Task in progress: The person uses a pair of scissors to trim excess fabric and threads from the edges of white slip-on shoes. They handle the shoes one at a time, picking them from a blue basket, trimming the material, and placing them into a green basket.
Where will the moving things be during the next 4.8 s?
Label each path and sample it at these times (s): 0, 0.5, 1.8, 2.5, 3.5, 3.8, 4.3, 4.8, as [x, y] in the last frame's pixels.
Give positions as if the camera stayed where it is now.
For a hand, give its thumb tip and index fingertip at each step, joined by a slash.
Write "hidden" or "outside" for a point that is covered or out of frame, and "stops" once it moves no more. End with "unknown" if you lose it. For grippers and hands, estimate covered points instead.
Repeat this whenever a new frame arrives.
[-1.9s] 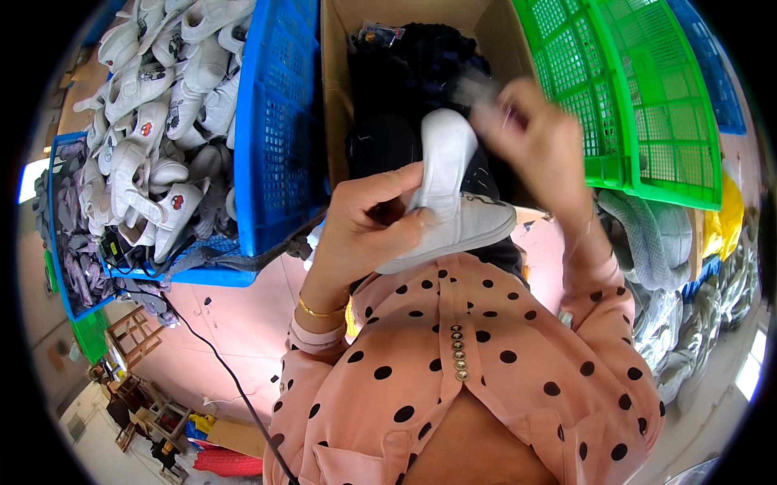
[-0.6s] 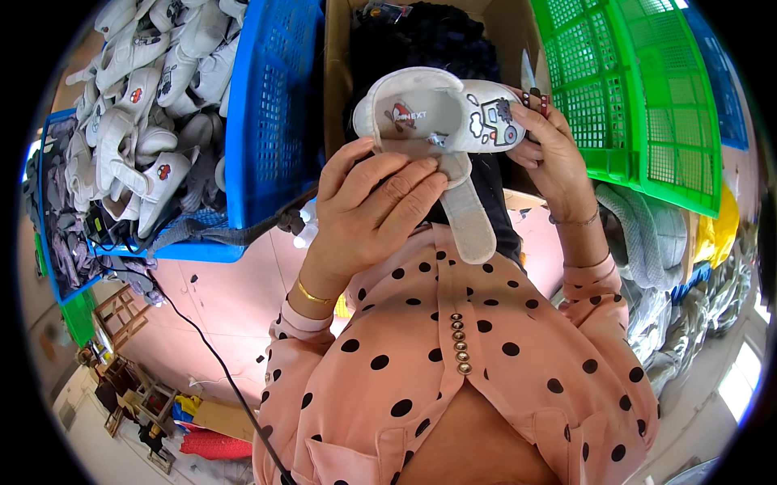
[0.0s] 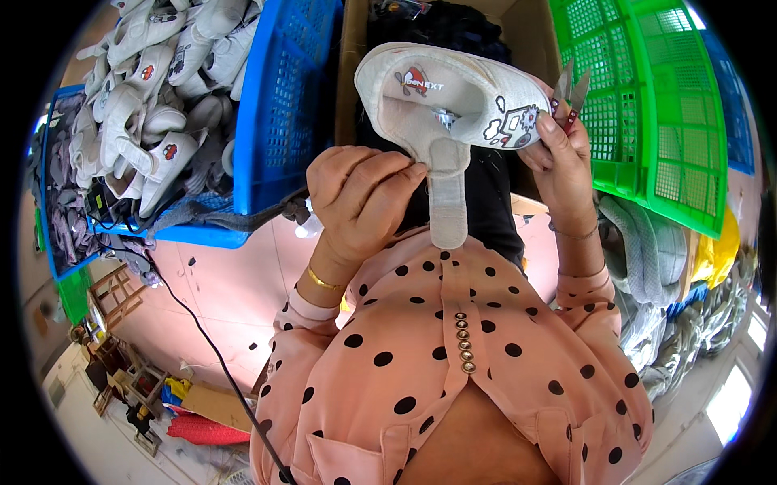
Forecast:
white child's shoe with strap and cartoon print: [452, 99] [450, 94] [451, 91] [466, 126] [453, 195] [454, 197] stops
small red-handled thread scissors: [567, 99] [554, 107] [520, 135] [502, 173] [497, 217] [492, 216] [491, 214] [486, 212]
left hand: [417, 169]/[412, 176] [410, 153]/[410, 133] [465, 144]/[475, 128] [451, 188]/[475, 181] [456, 233]/[468, 221] [465, 237]/[468, 222] [466, 243]/[475, 224] [462, 244]/[473, 227]
right hand: [540, 113]/[520, 84] [519, 122]/[508, 89] [493, 139]/[487, 149] [487, 170]/[470, 173] [492, 225]/[507, 221] [489, 222]/[510, 228] [490, 220]/[508, 229] [484, 217]/[503, 227]

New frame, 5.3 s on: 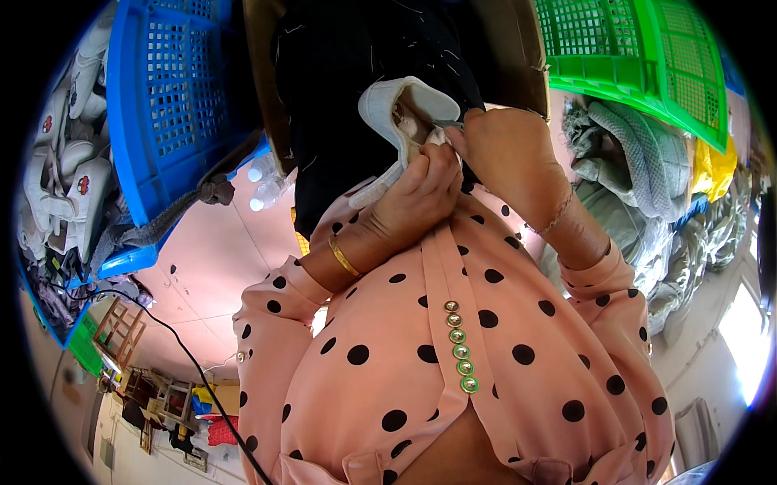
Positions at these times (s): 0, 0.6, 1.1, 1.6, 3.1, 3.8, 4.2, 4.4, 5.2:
white child's shoe with strap and cartoon print: [410, 125] [411, 125] [406, 136] [407, 133] [400, 147] [610, 6] hidden hidden hidden
small red-handled thread scissors: [454, 125] [452, 124] [445, 108] [449, 110] [451, 136] [522, 73] [567, 37] [592, 19] [108, 63]
white child's shoe with strap and red car logo: [83, 201] [83, 201] [83, 201] [83, 201] [83, 201] [83, 201] [95, 192] [102, 188] [82, 142]
left hand: [436, 177]/[442, 154] [437, 178]/[444, 155] [425, 198]/[435, 173] [418, 142]/[417, 131] [389, 200]/[398, 181] [105, 169]/[91, 163] [93, 193]/[81, 203] [94, 195]/[87, 200] [50, 164]/[54, 139]
right hand: [451, 132]/[483, 140] [456, 128]/[479, 137] [428, 123]/[449, 127] [432, 124]/[449, 137] [439, 151]/[446, 142] [659, 56]/[644, 50] [631, 60]/[595, 49] [582, 21]/[551, 23] [79, 117]/[113, 44]

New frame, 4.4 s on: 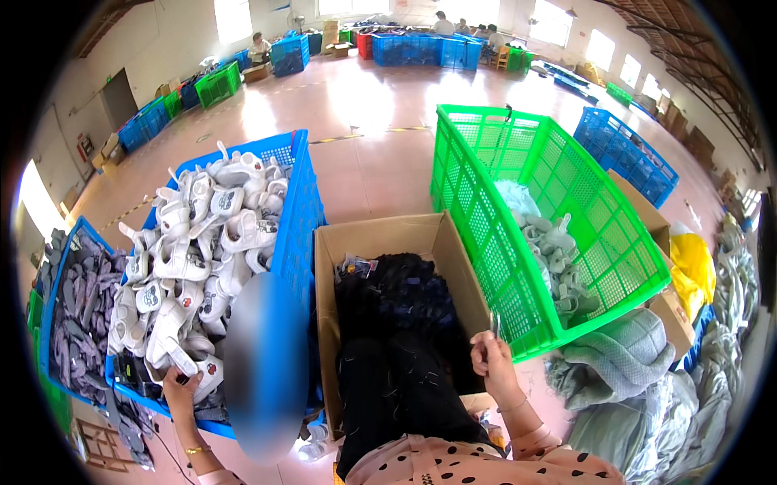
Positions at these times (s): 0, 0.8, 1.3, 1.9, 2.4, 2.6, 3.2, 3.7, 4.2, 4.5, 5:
small red-handled thread scissors: [495, 327] [277, 339] hidden hidden hidden hidden hidden hidden [411, 363] [432, 397] [434, 401]
white child's shoe with strap and red car logo: [206, 377] [240, 357] [238, 346] [251, 349] [259, 331] [278, 332] [284, 358] [359, 339] [410, 402] [411, 415] [416, 425]
white child's shoe with strap: [166, 331] [201, 335] [195, 323] [230, 298] [221, 295] [231, 280] [261, 308] [241, 319] [209, 352] stops
left hand: [199, 376]/[191, 373] [217, 347]/[217, 334] [220, 354]/[219, 343] [214, 330]/[221, 332] [209, 306]/[219, 303] [216, 309]/[231, 311] [257, 342]/[268, 344] [216, 348]/[214, 345] [377, 424]/[369, 389] [395, 420]/[391, 415] [414, 417]/[413, 401]
right hand: [490, 333]/[476, 342] [265, 356]/[273, 325] [237, 352]/[265, 318] [249, 378]/[269, 336] [256, 358]/[278, 323] [275, 353]/[299, 318] [288, 372]/[296, 342] [369, 347]/[384, 297] [423, 404]/[391, 370] [423, 411]/[413, 391] [425, 416]/[419, 401]

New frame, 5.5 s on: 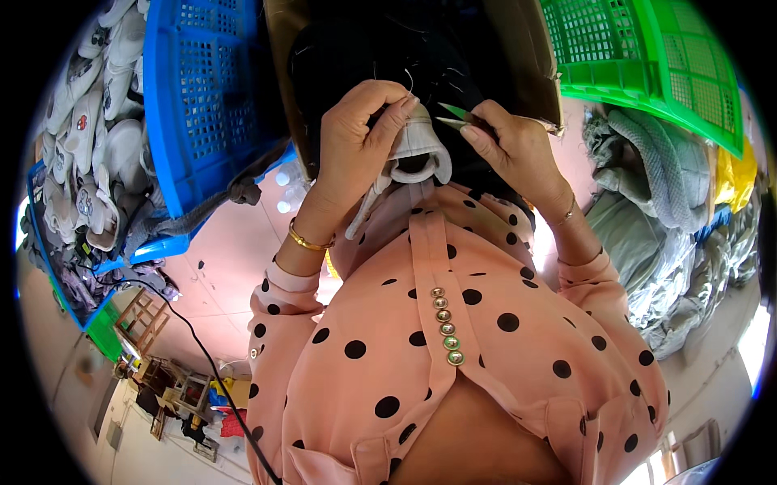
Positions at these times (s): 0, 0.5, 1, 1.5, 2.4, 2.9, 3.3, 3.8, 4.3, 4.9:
small red-handled thread scissors: [467, 121] [444, 118] [431, 94] [424, 95] [438, 98] [431, 97] [434, 77] [487, 120] [475, 122] [476, 122]
white child's shoe with strap and red car logo: [416, 145] [422, 145] [418, 142] [409, 140] [411, 134] [410, 133] [415, 134] [447, 154] [438, 154] [439, 153]
left hand: [411, 106]/[410, 104] [417, 102]/[415, 101] [394, 91]/[394, 79] [391, 127]/[398, 106] [398, 101]/[399, 91] [396, 97]/[399, 89] [385, 104]/[387, 96] [421, 147]/[428, 125] [400, 105]/[400, 130] [425, 146]/[422, 138]
right hand: [459, 130]/[476, 121] [437, 133]/[473, 128] [431, 104]/[432, 102] [410, 104]/[424, 107] [437, 113]/[471, 106] [432, 110]/[464, 103] [425, 96]/[444, 84] [469, 137]/[454, 113] [460, 137]/[447, 110] [460, 138]/[446, 110]

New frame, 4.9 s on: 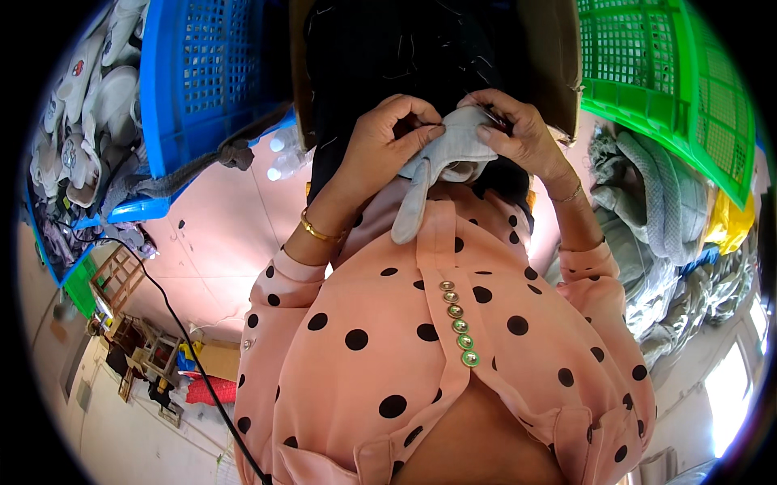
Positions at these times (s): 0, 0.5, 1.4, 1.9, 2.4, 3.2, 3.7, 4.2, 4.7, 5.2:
small red-handled thread scissors: [495, 118] [498, 116] [458, 115] [480, 117] [493, 119] [467, 121] [487, 150] [474, 159] stops
white child's shoe with strap and red car logo: [452, 143] [454, 142] [440, 154] [446, 145] [458, 151] [446, 155] [437, 147] [426, 139] [408, 130] [404, 130]
left hand: [439, 133]/[437, 124] [431, 124]/[432, 120] [397, 153]/[400, 141] [417, 100]/[415, 104] [448, 101]/[437, 131] [407, 109]/[399, 94] [438, 202]/[439, 186] [434, 201]/[443, 182] [429, 200]/[436, 183] [430, 204]/[434, 189]
right hand: [476, 131]/[466, 99] [476, 130]/[465, 99] [454, 141]/[446, 106] [468, 132]/[460, 103] [482, 136]/[495, 109] [469, 131]/[499, 120] [460, 167]/[498, 148] [469, 179]/[512, 162] stops

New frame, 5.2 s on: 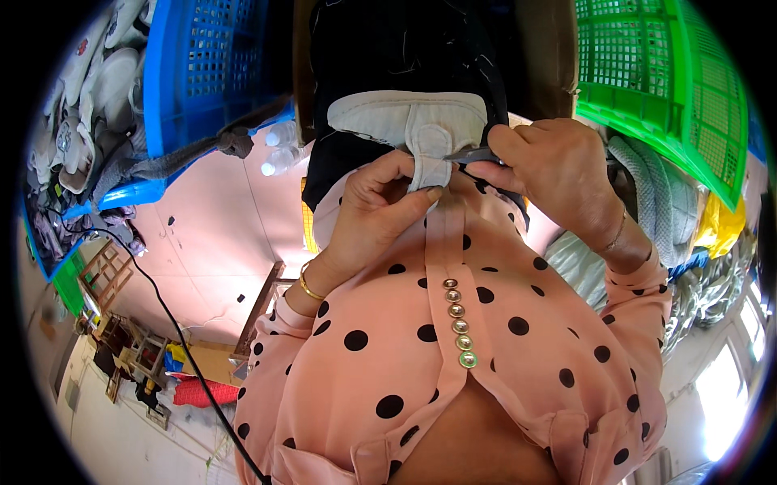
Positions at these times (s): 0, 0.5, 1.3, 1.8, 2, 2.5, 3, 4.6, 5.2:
small red-handled thread scissors: [475, 155] [449, 163] [474, 45] [438, 99] [438, 105] [431, 107] [428, 105] [456, 115] [458, 121]
white child's shoe with strap and red car logo: [410, 121] [403, 89] [352, 42] [327, 36] [322, 35] [316, 38] [311, 39] [390, 14] [444, 70]
left hand: [435, 196]/[439, 181] [422, 181]/[429, 157] [399, 139]/[397, 119] [407, 141]/[392, 124] [409, 140]/[392, 127] [408, 137]/[394, 129] [402, 136]/[393, 122] [379, 115]/[373, 95] [425, 145]/[424, 112]
right hand: [475, 172]/[515, 152] [452, 139]/[458, 112] [436, 126]/[433, 101] [422, 127]/[487, 108] [423, 133]/[484, 114] [417, 129]/[469, 127] [410, 126]/[480, 130] [467, 69]/[469, 46] [423, 150]/[443, 88]

